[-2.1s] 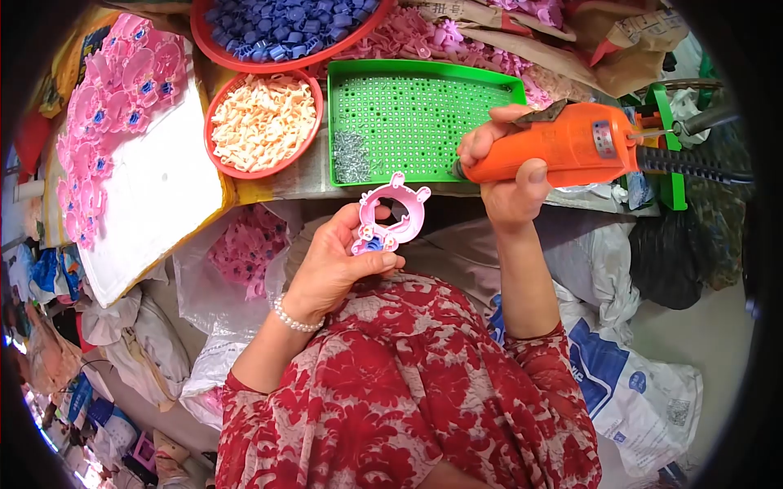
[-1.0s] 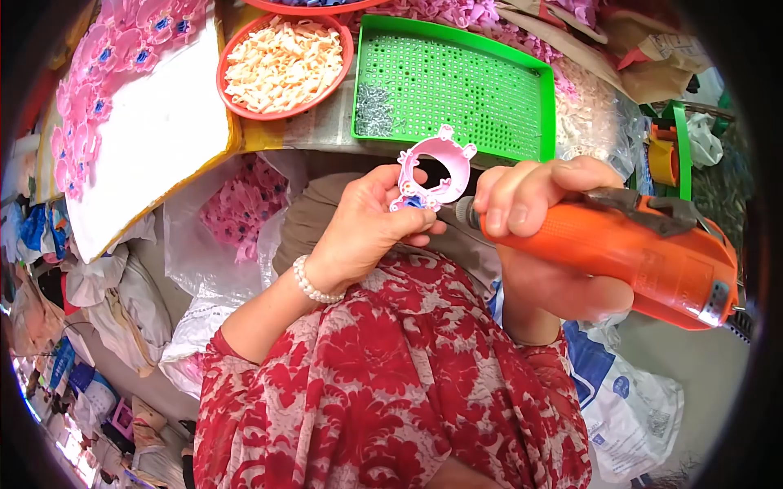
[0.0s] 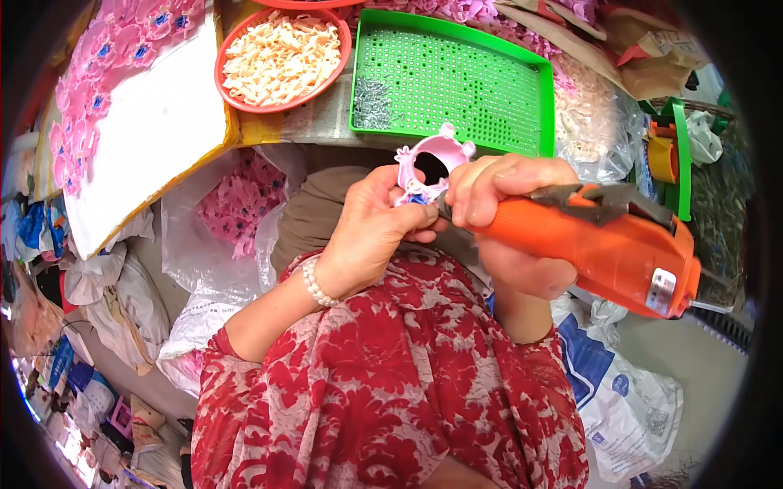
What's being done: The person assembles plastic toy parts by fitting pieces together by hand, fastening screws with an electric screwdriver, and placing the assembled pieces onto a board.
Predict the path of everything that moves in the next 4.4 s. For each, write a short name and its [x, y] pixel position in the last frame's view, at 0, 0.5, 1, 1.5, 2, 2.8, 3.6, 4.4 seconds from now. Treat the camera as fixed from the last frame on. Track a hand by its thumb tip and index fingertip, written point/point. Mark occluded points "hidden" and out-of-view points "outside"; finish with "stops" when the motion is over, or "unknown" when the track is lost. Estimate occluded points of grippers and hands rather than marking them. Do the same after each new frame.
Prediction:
orange electric screwdriver: [581, 242] [648, 174] [585, 110] [596, 116] [595, 107] [591, 108] [595, 214] [576, 215]
pink plastic toy shell with blue insert: [431, 170] [450, 197] [450, 195] [455, 199] [460, 202] [456, 198] [444, 187] [443, 195]
left hand: [436, 206]/[432, 182] [438, 228]/[441, 202] [438, 226]/[442, 199] [444, 231]/[451, 194] [448, 232]/[456, 202] [445, 229]/[452, 200] [445, 221]/[443, 207] [445, 220]/[449, 210]
right hand: [578, 306]/[511, 171] [669, 244]/[607, 100] [594, 126]/[530, 64] [602, 129]/[540, 66] [598, 119]/[542, 61] [574, 110]/[540, 64] [620, 284]/[535, 123] [598, 274]/[513, 135]

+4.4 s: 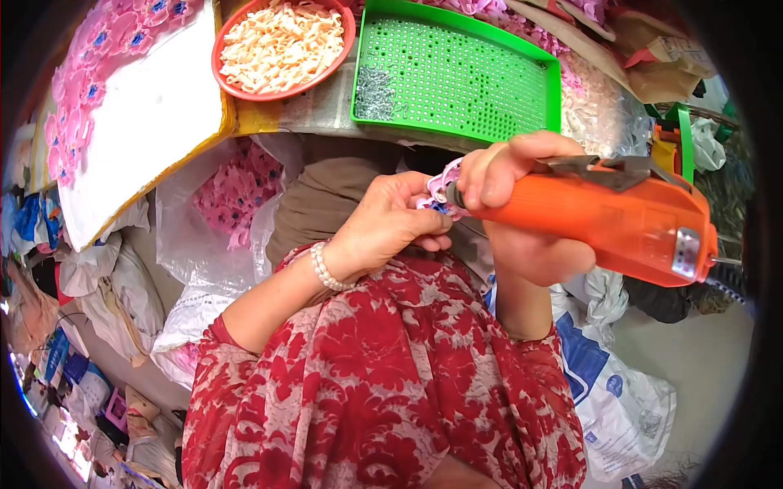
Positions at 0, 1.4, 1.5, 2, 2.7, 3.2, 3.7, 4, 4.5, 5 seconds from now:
orange electric screwdriver: [587, 218] [631, 176] [633, 175] [627, 160] [622, 150] [640, 141] [625, 93] [609, 90] [606, 95] [658, 148]
pink plastic toy shell with blue insert: [76, 130] [76, 130] [76, 130] [76, 130] [86, 134] [74, 137] [363, 160] [432, 165] [444, 163] [446, 164]
left hand: [448, 216]/[451, 205] [212, 220]/[192, 215] [195, 219]/[181, 215] [60, 158]/[61, 168] [87, 151]/[77, 150] [88, 144]/[83, 132] [363, 202]/[374, 167] [431, 204]/[434, 172] [442, 207]/[442, 173] [446, 204]/[443, 175]
right hand: [606, 279]/[525, 132] [645, 215]/[585, 98] [647, 212]/[584, 96] [639, 190]/[575, 87] [630, 179]/[573, 83] [630, 160]/[588, 84] [616, 97]/[571, 45] [597, 92]/[557, 48] [596, 96]/[556, 52] [674, 177]/[603, 68]

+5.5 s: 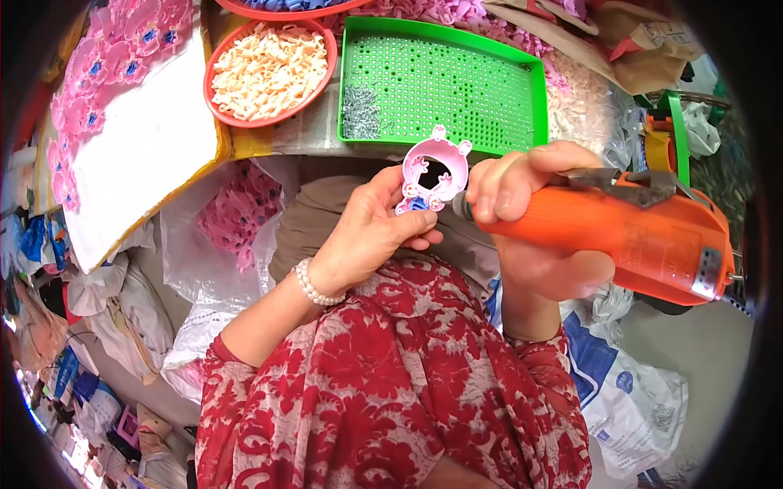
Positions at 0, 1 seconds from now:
orange electric screwdriver: [599, 232] [573, 234]
right hand: [619, 299]/[546, 142] [564, 280]/[494, 155]

